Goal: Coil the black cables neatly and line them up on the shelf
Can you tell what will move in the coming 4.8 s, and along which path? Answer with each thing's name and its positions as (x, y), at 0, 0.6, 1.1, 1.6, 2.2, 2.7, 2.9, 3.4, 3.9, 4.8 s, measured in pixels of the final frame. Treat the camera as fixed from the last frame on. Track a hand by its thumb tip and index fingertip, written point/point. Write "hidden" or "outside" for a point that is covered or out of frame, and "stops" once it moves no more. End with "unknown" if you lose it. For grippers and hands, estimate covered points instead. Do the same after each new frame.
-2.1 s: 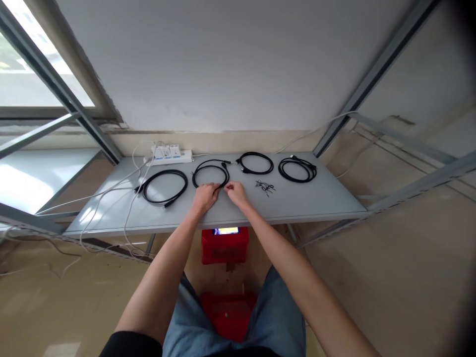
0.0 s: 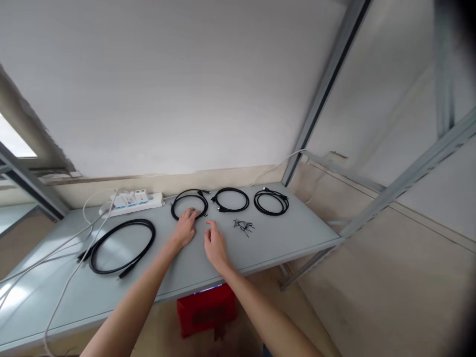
coiled black cable: (231, 199) (231, 199) (232, 198) (233, 197) (191, 217) (192, 217) (192, 220) (192, 223) stops
black twist tie: hidden hidden hidden hidden hidden hidden hidden hidden (249, 226) (253, 215)
left hand: (190, 226)/(201, 212) (188, 241)/(187, 225) (191, 240)/(188, 229) (190, 239)/(189, 229) (189, 241)/(189, 229) (184, 245)/(190, 243) (186, 246)/(191, 239) (193, 243)/(193, 242) (192, 244)/(193, 247) (192, 243)/(193, 246)
right hand: (209, 231)/(205, 223) (209, 234)/(205, 223) (227, 212)/(223, 198) (236, 210)/(233, 210) (199, 229)/(189, 228) (195, 234)/(190, 237) (193, 241)/(187, 231) (256, 227)/(253, 221) (253, 226)/(251, 228) (255, 216)/(256, 218)

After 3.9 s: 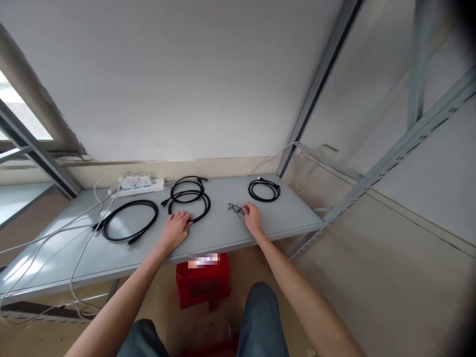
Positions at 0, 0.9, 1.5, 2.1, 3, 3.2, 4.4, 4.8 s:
black twist tie: (242, 209) (246, 199) (197, 216) (201, 215) (200, 213) (199, 215) hidden hidden
right hand: (246, 209)/(243, 211) (247, 200)/(249, 202) (201, 219)/(201, 220) (202, 214)/(201, 219) (205, 217)/(201, 221) (205, 217)/(201, 221) (192, 219)/(190, 224) (192, 217)/(191, 223)

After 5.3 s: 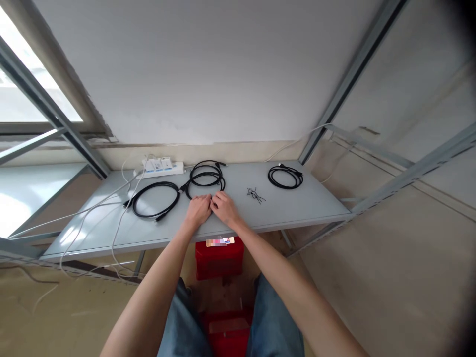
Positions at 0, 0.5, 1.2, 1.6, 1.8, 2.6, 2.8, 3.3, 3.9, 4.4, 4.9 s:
right hand: (213, 200)/(212, 207) (218, 198)/(216, 204) (217, 196)/(215, 197) (216, 193)/(217, 198) (216, 193)/(218, 199) (219, 192)/(217, 196) (218, 192)/(216, 197) (218, 190)/(217, 196) (216, 193)/(215, 198) (216, 196)/(214, 195) (216, 196)/(215, 199)

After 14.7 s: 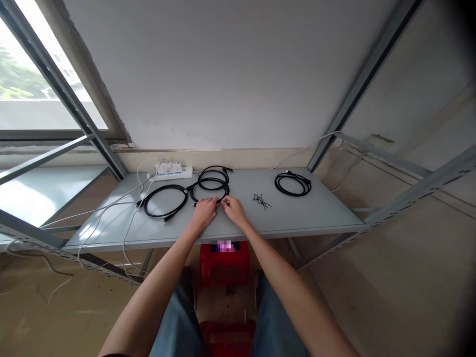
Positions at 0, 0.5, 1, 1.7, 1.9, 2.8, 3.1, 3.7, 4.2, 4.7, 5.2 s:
right hand: (223, 203)/(221, 206) (219, 197)/(222, 200) (222, 198)/(222, 204) (228, 202)/(223, 195) (227, 203)/(219, 202) (223, 201)/(222, 203) (225, 205)/(222, 204) (223, 206)/(217, 203) (226, 203)/(218, 199) (226, 200)/(222, 202) (229, 200)/(225, 202)

